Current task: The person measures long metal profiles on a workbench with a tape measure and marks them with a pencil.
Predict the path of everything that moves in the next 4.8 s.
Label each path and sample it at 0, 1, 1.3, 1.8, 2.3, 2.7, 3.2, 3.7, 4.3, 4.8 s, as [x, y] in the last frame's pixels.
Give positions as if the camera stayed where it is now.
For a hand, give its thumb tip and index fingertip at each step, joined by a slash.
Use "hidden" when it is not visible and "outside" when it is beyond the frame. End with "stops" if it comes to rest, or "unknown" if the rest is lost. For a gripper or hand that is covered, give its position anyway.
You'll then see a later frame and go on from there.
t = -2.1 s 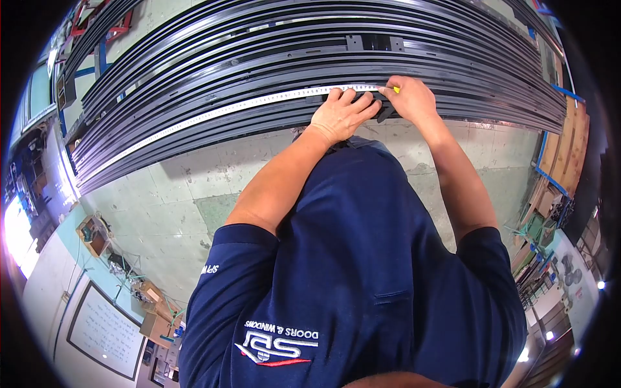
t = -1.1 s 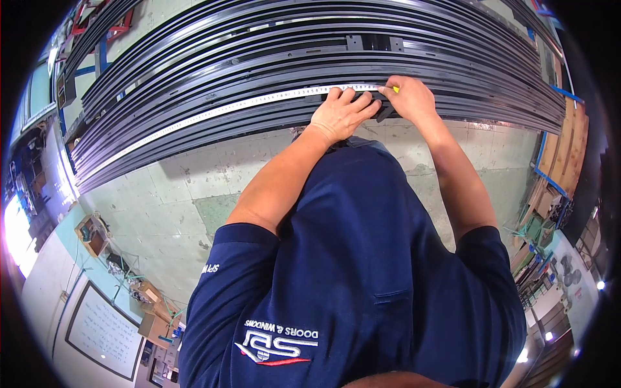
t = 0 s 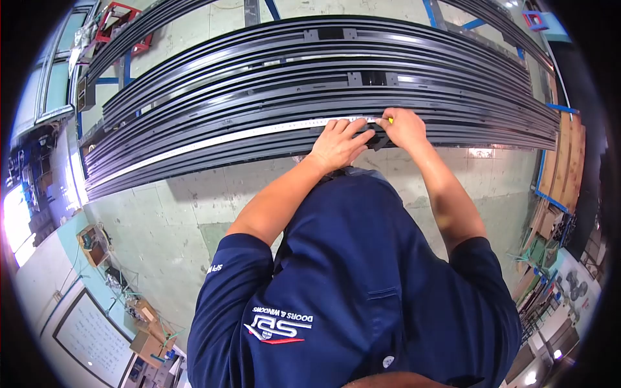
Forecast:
yellow tape measure: [390, 122] [316, 162] [273, 160] [277, 159] [288, 169] [294, 185] [324, 161] [320, 160] [261, 158] [252, 159]
left hand: [361, 147]/[370, 134] [132, 167]/[133, 157] [214, 116]/[227, 116] [302, 129]/[300, 143] [310, 146]/[305, 154] [299, 149]/[291, 156] [332, 133]/[323, 142] [338, 134]/[328, 141] [287, 138]/[273, 147] [273, 134]/[261, 140]
right hand: [379, 120]/[387, 122] [292, 155]/[300, 158] [248, 140]/[250, 144] [362, 98]/[356, 92] [457, 121]/[451, 120] [513, 135]/[510, 133] [508, 129]/[506, 129] [504, 128]/[503, 128] [493, 126]/[489, 126] [488, 132]/[493, 135]

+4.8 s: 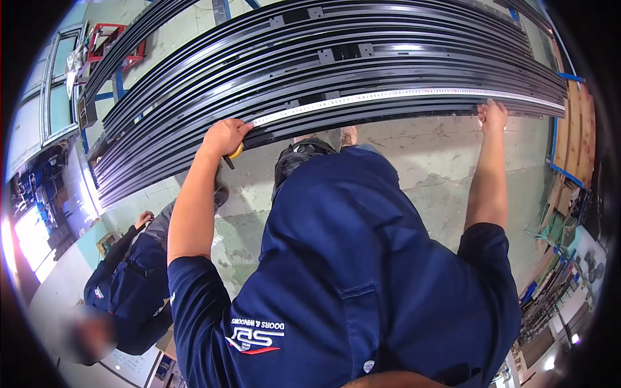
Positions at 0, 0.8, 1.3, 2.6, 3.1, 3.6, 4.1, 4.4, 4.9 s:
yellow tape measure: [235, 150] [236, 146] [236, 146] [237, 148] [238, 148] [251, 167] [332, 163] [308, 203] [312, 271]
left hand: [251, 124]/[243, 131] [253, 123]/[243, 128] [253, 123]/[244, 128] [253, 123]/[242, 131] [253, 122]/[242, 131] [276, 145]/[269, 146] [360, 148]/[348, 146] [336, 194]/[322, 189] [334, 272]/[325, 263]
right hand: [488, 98]/[495, 101] [472, 132]/[480, 133] [338, 94]/[344, 83] [292, 98]/[286, 88] [292, 98]/[287, 88] [369, 118]/[373, 106] [421, 144]/[426, 143] [409, 191]/[412, 189] [370, 260]/[373, 252]

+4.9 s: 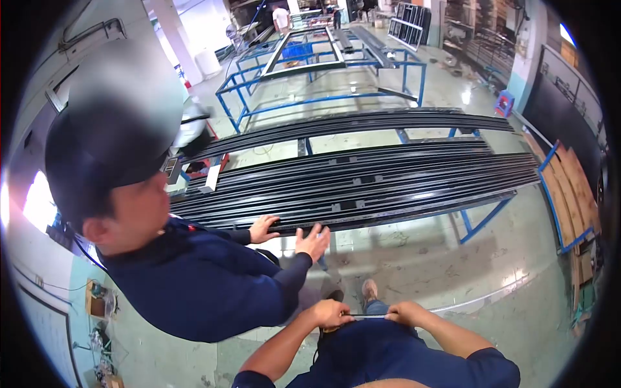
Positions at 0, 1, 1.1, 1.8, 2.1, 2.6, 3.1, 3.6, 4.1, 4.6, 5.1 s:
yellow tape measure: [330, 326] [412, 380] [413, 383] outside outside outside [208, 365] [157, 319] [141, 272] [131, 227] [133, 202]
left hand: [354, 318]/[344, 316] [433, 369]/[423, 365] [433, 371]/[423, 368] outside outside outside [218, 371]/[208, 359] [156, 318]/[160, 313] [138, 270]/[145, 264] [128, 225]/[134, 222] [135, 198]/[138, 202]
right hand: [389, 315]/[391, 315] [451, 354]/[447, 352] [451, 354]/[448, 353] outside outside outside [202, 358]/[205, 352] [200, 296]/[208, 284] [280, 328]/[288, 327] [236, 258]/[242, 257] [242, 316]/[241, 320]

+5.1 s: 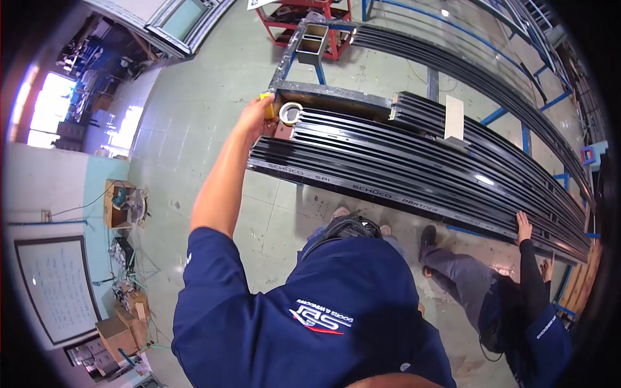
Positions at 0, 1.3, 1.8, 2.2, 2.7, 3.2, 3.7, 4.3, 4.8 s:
yellow tape measure: [267, 105] hidden [285, 126] stops
left hand: [273, 94]/[271, 100] [382, 79]/[391, 65] [400, 165]/[424, 146] [393, 154]/[400, 131] [408, 283]/[423, 274] [399, 291]/[393, 283] [444, 347]/[444, 342] [457, 382]/[459, 378] [484, 340]/[482, 334]
right hand: [409, 296]/[406, 301] [402, 274]/[403, 273] [405, 269]/[408, 266] [373, 315]/[370, 316] [396, 332]/[396, 331] [331, 376]/[330, 374] [352, 382]/[348, 379] outside/[374, 387] outside

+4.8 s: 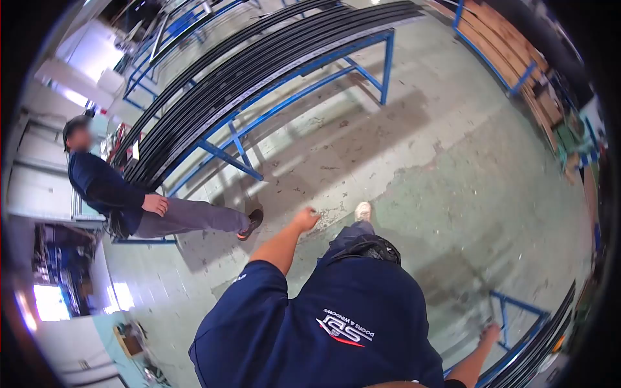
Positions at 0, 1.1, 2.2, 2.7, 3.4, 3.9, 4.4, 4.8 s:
long black metal profile: [199, 131] [199, 131] [220, 92] [220, 90] [221, 88] [221, 89] [222, 86] [233, 81]
left hand: [319, 217]/[314, 213] [354, 121]/[343, 126] [260, 76]/[256, 98] [260, 75]/[255, 95] [260, 76]/[254, 96] [264, 78]/[263, 97] [274, 69]/[266, 90] [271, 63]/[266, 85]
right hand: [486, 325]/[486, 326] [465, 119]/[464, 124] [387, 16]/[403, 24] [383, 18]/[399, 20] [381, 17]/[397, 18] [397, 24]/[409, 33] [402, 58]/[413, 65] [407, 69]/[413, 72]

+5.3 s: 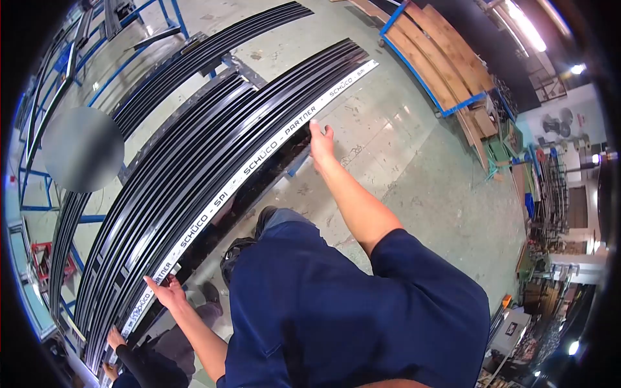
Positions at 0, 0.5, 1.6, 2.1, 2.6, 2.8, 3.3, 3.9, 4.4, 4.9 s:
long black metal profile: [146, 296] [132, 294] [132, 279] [103, 339] stops
left hand: [145, 278]/[152, 271] [138, 270]/[148, 267] [246, 295]/[245, 292] [239, 306]/[241, 299] [248, 299]/[243, 289] [245, 294]/[240, 283] [239, 301]/[236, 292] [253, 294]/[245, 284] [248, 321]/[245, 318] [246, 341]/[240, 340]
right hand: [312, 124]/[330, 129] [283, 105]/[293, 104] [302, 119]/[323, 117] [306, 138]/[318, 123] stops

